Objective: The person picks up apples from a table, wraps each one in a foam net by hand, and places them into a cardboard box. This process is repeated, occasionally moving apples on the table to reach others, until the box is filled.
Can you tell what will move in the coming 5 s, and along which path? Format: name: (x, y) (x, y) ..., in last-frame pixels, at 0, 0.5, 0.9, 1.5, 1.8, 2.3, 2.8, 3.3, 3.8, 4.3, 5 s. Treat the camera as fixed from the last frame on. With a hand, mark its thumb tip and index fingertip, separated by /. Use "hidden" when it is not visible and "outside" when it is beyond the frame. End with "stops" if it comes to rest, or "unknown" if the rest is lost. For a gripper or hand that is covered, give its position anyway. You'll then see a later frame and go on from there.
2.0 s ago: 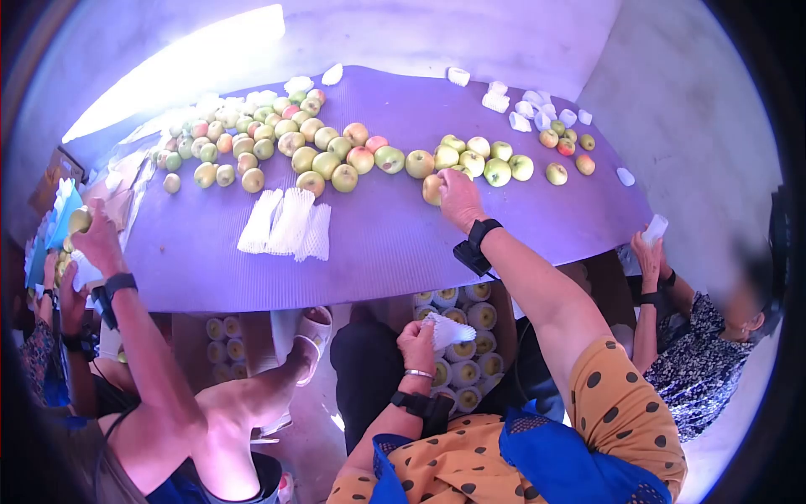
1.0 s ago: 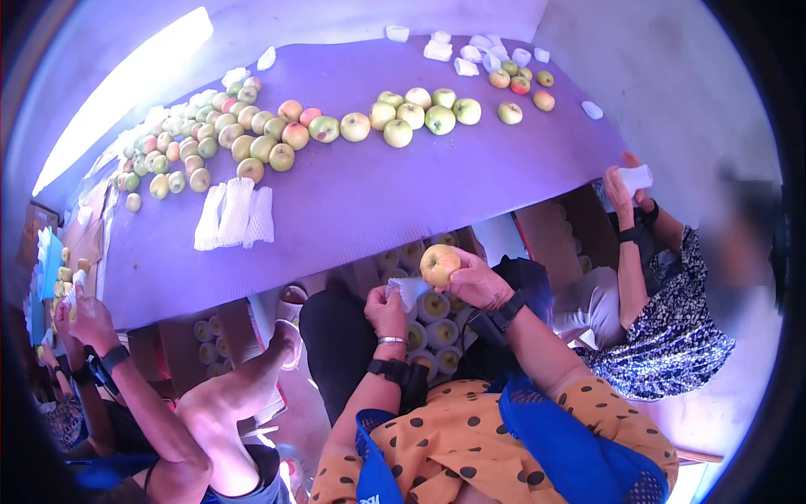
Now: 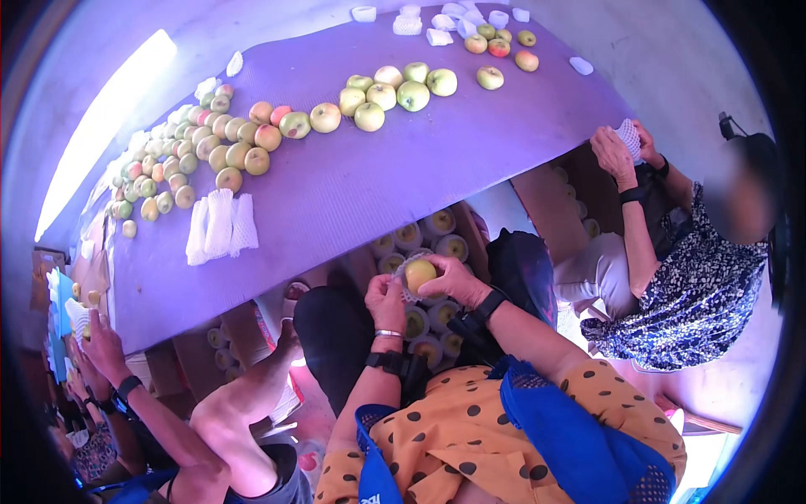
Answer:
yellow apple: (421, 275) (424, 272) (408, 275) (404, 274) (402, 277) (410, 281) (415, 280) (412, 274) (399, 271) (425, 275) (421, 263)
left hand: (398, 277)/(396, 277) (414, 285)/(408, 283) (404, 279)/(393, 272) (400, 279)/(386, 270) (407, 281)/(391, 265) (404, 280)/(398, 269) (404, 276)/(402, 264) (412, 283)/(403, 270) (380, 277)/(395, 263) (413, 283)/(409, 259) (401, 273)/(411, 253)
right hand: (422, 291)/(416, 266) (418, 286)/(425, 256) (423, 283)/(426, 253) (423, 272)/(427, 265) (423, 285)/(423, 273) (434, 260)/(440, 253) (430, 267)/(434, 259) (423, 277)/(419, 264) (414, 306)/(414, 298) (440, 263)/(439, 247) (444, 246)/(438, 247)

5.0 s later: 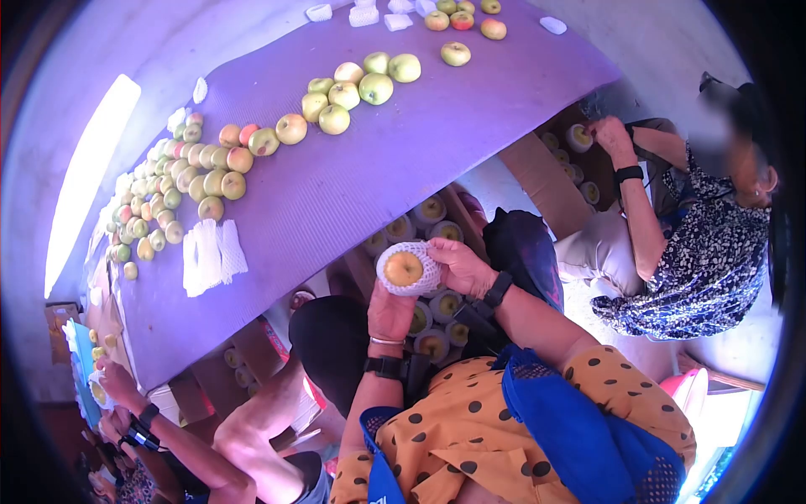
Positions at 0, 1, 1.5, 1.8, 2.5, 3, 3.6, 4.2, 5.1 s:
yellow apple: (405, 268) (434, 325) (421, 325) (432, 318) (448, 309) (444, 320) (400, 288) stops
white foam net: (408, 270) (430, 330) (417, 329) (429, 320) (446, 311) (441, 323) (397, 289) stops
left hand: (385, 283)/(394, 259) (373, 300)/(387, 300) (364, 302)/(377, 298) (368, 299)/(382, 297) (375, 298)/(389, 297) (379, 298)/(393, 297) (380, 295)/(394, 295) (382, 288)/(394, 288) (367, 286)/(369, 285)
right hand: (428, 247)/(422, 248) (456, 246)/(453, 229) (466, 276)/(460, 251) (469, 283)/(460, 261) (472, 274)/(460, 269) (472, 273)/(460, 264) (470, 282)/(460, 266) (432, 297)/(438, 279) (356, 122)/(357, 113)

